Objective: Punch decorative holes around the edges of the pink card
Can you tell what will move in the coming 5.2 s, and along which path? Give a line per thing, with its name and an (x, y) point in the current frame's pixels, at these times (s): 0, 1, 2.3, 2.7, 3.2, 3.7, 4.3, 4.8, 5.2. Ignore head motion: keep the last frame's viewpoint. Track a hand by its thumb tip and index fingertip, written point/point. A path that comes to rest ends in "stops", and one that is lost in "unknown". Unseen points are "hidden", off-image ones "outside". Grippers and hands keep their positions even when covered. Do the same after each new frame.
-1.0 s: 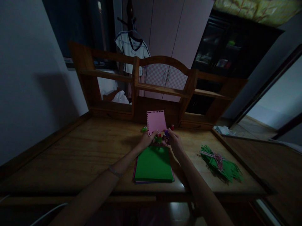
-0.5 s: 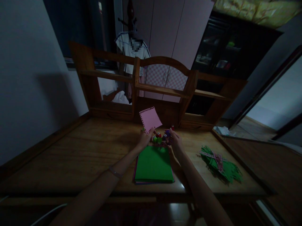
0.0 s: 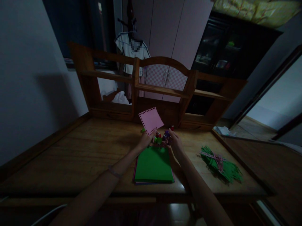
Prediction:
pink card with punched edges: (151, 120) (157, 123) (160, 123) (161, 124) (159, 126) (159, 126) (159, 127) (158, 127) (159, 125)
purple craft punch: (168, 133) (165, 134) (162, 136) stops
left hand: (157, 131)/(157, 134) (159, 133)/(159, 137) (159, 134)/(162, 133) (160, 135)/(163, 134) (161, 138)/(164, 135) (161, 138)/(163, 137) (161, 139)/(161, 142) (162, 139)/(161, 143) (159, 133)/(161, 134)
right hand: (170, 131)/(165, 132) (167, 132)/(165, 133) (164, 134)/(162, 135) (165, 134)/(163, 135) (164, 134)/(163, 136) (164, 134)/(163, 137) (164, 135)/(163, 138) (164, 135)/(163, 139) (163, 135)/(162, 136)

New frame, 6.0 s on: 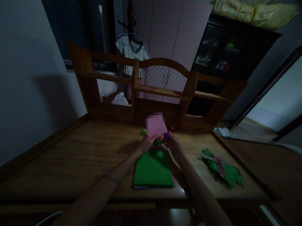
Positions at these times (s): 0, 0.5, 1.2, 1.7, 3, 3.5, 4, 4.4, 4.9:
pink card with punched edges: (156, 126) (155, 124) (155, 125) (152, 124) (142, 122) (149, 124) (154, 126) stops
left hand: (158, 134)/(160, 135) (156, 132)/(157, 132) (157, 134)/(159, 134) (155, 133)/(155, 134) (149, 129)/(150, 134) (156, 133)/(156, 137) (160, 137)/(157, 139) stops
right hand: (170, 133)/(165, 136) (167, 134)/(162, 135) (166, 136)/(162, 136) (169, 134)/(164, 135) (163, 141)/(162, 138) stops

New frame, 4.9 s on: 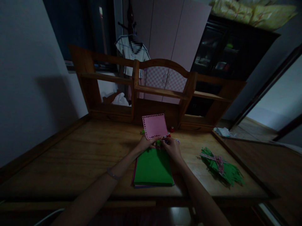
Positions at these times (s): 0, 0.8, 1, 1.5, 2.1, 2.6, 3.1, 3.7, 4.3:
pink card with punched edges: (155, 126) (155, 126) (154, 126) (149, 123) (148, 122) (149, 122) (148, 123) (149, 123) (153, 123)
purple craft punch: hidden hidden hidden (170, 143) (170, 143) (169, 142) (170, 140) (167, 134) (164, 137)
left hand: (161, 137)/(158, 137) (161, 137)/(158, 136) (160, 136)/(157, 135) (154, 131)/(152, 135) (153, 129)/(152, 135) (151, 129)/(152, 136) (148, 127)/(150, 135) (153, 129)/(154, 135) (158, 133)/(158, 131)
right hand: (163, 141)/(162, 139) (163, 141)/(162, 140) (164, 139)/(163, 139) (179, 134)/(176, 135) (178, 134)/(176, 135) (169, 140)/(171, 140) (172, 137)/(172, 137) (170, 134)/(170, 134) (163, 139)/(163, 133)

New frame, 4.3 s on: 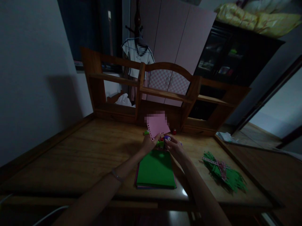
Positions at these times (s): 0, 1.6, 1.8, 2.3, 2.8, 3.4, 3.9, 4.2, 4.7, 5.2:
pink card with punched edges: (157, 125) (162, 129) (161, 129) (161, 129) (161, 129) (160, 129) (160, 129) (161, 129) (161, 130) (162, 128)
left hand: (161, 134)/(162, 132) (164, 138)/(165, 136) (163, 138)/(164, 135) (164, 138)/(164, 135) (163, 139)/(163, 136) (163, 139)/(163, 136) (163, 139)/(163, 135) (163, 140)/(164, 136) (165, 141)/(166, 136) (162, 137)/(164, 136)

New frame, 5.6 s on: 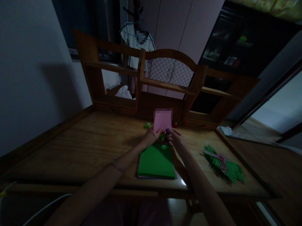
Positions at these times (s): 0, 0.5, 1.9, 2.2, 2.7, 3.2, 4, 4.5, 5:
pink card with punched edges: (163, 120) (161, 121) (162, 122) (163, 123) (160, 121) (157, 118) (166, 118) (167, 117) (169, 116)
purple craft punch: (168, 132) (167, 132) (167, 133) (168, 135) (167, 133) (172, 131) (171, 129) stops
left hand: (163, 129)/(163, 129) (163, 131)/(164, 129) (165, 131)/(165, 129) (166, 133)/(166, 135) (162, 128)/(162, 129) (160, 127)/(161, 130) (163, 128)/(161, 134) (161, 126)/(160, 128) (159, 125)/(159, 127)

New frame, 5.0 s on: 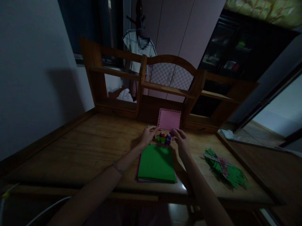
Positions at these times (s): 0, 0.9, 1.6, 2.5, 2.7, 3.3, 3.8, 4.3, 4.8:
pink card with punched edges: (169, 119) (168, 120) (168, 122) (166, 131) (164, 131) (167, 135) (167, 134) (167, 134) (165, 130)
purple craft punch: (173, 132) (173, 132) (173, 132) (181, 133) (182, 136) (173, 140) (173, 140) (173, 140) (176, 137)
left hand: (159, 128)/(159, 129) (161, 130)/(161, 130) (163, 131)/(162, 131) (161, 130)/(162, 129) (162, 131)/(163, 131) (165, 135)/(167, 134) (165, 136)/(167, 135) (165, 136)/(167, 136) (163, 131)/(163, 132)
right hand: (176, 132)/(174, 130) (175, 132)/(173, 130) (176, 132)/(174, 130) (185, 130)/(180, 132) (183, 132)/(184, 131) (168, 137)/(166, 133) (168, 137)/(166, 134) (168, 137)/(167, 136) (172, 133)/(170, 133)

